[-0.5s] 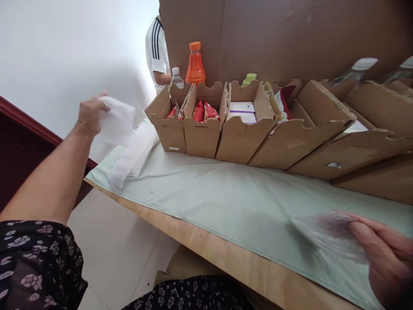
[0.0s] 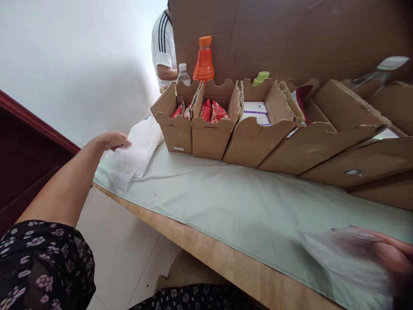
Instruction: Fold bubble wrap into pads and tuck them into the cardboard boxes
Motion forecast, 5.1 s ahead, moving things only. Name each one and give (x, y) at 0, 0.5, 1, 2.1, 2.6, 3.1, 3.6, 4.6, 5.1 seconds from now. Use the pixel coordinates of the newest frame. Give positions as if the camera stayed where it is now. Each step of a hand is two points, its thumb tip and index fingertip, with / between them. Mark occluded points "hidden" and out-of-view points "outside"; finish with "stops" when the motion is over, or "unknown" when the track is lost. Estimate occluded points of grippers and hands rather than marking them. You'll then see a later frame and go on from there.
long bubble wrap strip: hidden (342, 264) outside (135, 147) (141, 151) (156, 162) stops
small bubble wrap sheet: (132, 151) (147, 163) (147, 163) hidden hidden hidden hidden hidden hidden
left hand: (137, 138)/(135, 139) (193, 185)/(191, 169) outside (141, 132)/(128, 126) (155, 158)/(151, 144) (184, 184)/(183, 166) (227, 223)/(227, 202) (215, 252)/(237, 226) (209, 232)/(227, 220)

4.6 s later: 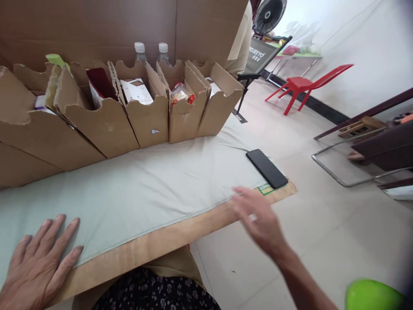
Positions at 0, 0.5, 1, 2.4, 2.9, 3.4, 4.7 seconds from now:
black smartphone: (267, 168) (264, 164) (262, 165) (156, 212) (157, 212) (167, 210) (242, 138)
left hand: (74, 261)/(74, 223) (71, 246)/(70, 223) (71, 246)/(61, 226) (140, 206)/(156, 196) (140, 205)/(155, 195) (126, 222)/(134, 201) (147, 234)/(150, 213)
right hand: (235, 208)/(227, 195) (261, 175)/(273, 166) (267, 177)/(270, 179) (182, 220)/(177, 195) (183, 222)/(175, 197) (198, 209)/(184, 190) (257, 127)/(249, 137)

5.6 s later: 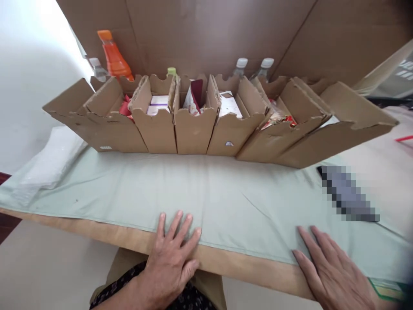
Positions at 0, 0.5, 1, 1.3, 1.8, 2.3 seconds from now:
left hand: (194, 252)/(202, 230) (160, 257)/(172, 247) (142, 213)/(150, 208) (142, 215)/(149, 209) stops

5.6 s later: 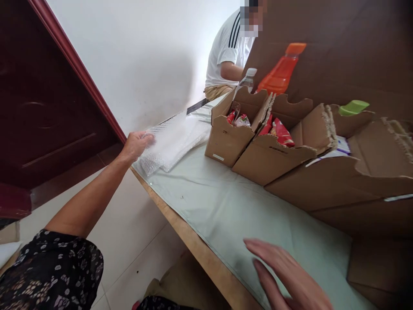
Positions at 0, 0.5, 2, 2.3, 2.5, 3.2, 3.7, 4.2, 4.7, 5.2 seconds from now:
long bubble wrap strip: (169, 138) (166, 128) hidden outside outside outside outside outside outside outside
left hand: (153, 137)/(155, 141) (149, 129)/(154, 129) (163, 157)/(172, 147) (182, 167)/(182, 158) (226, 217)/(235, 206) outside/(411, 280) outside/(368, 255) outside/(303, 299) (261, 253)/(257, 251) (256, 260)/(247, 255)

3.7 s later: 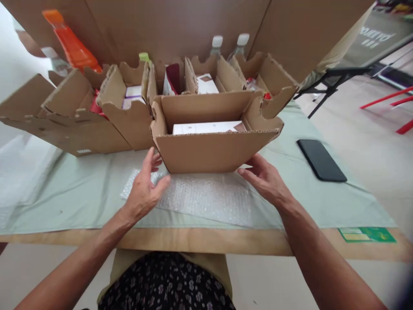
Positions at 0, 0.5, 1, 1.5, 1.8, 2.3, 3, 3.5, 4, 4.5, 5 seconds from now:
long bubble wrap strip: (190, 196) (187, 203) (185, 206) (182, 213) (176, 222) (124, 207) (105, 222) (114, 205) (118, 200) (125, 196) (125, 198)
left hand: (165, 178)/(155, 150) (157, 209)/(161, 196) (135, 193)/(136, 193) (134, 200)/(133, 200) (121, 197)/(129, 193) (123, 197)/(133, 188) (98, 276)/(90, 254) (114, 226)/(108, 205) (113, 243)/(115, 232) (115, 226)/(119, 214) (120, 218)/(124, 207)
right hand: (238, 171)/(238, 159) (227, 208)/(220, 200) (240, 195)/(239, 194) (237, 201)/(239, 204) (235, 213)/(232, 204) (191, 261)/(179, 249) (138, 246)/(126, 245) (136, 248)/(129, 236) (134, 236)/(131, 236) (141, 235)/(133, 229) (142, 215)/(138, 210)

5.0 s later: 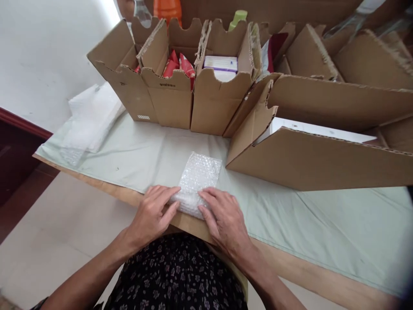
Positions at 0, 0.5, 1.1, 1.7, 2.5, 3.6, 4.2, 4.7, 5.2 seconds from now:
long bubble wrap strip: (197, 185) (194, 194) (197, 210) (339, 281) outside hidden (398, 151) outside (399, 177)
cardboard box with a white and brown carton inside: (319, 142) (319, 142) (319, 142) (319, 142) (319, 142) (319, 142) (319, 142) (319, 142) (314, 174)
left hand: (177, 200)/(183, 190) (180, 210)/(181, 194) (200, 221)/(192, 192) (254, 208)/(281, 186) (376, 172)/(388, 149) (295, 154)/(316, 142) (295, 153)/(316, 146) (267, 146)/(262, 124) (269, 222)/(242, 174)
right hand: (203, 207)/(196, 199) (204, 208)/(199, 199) (203, 242)/(202, 214) (377, 279)/(359, 261) outside unknown

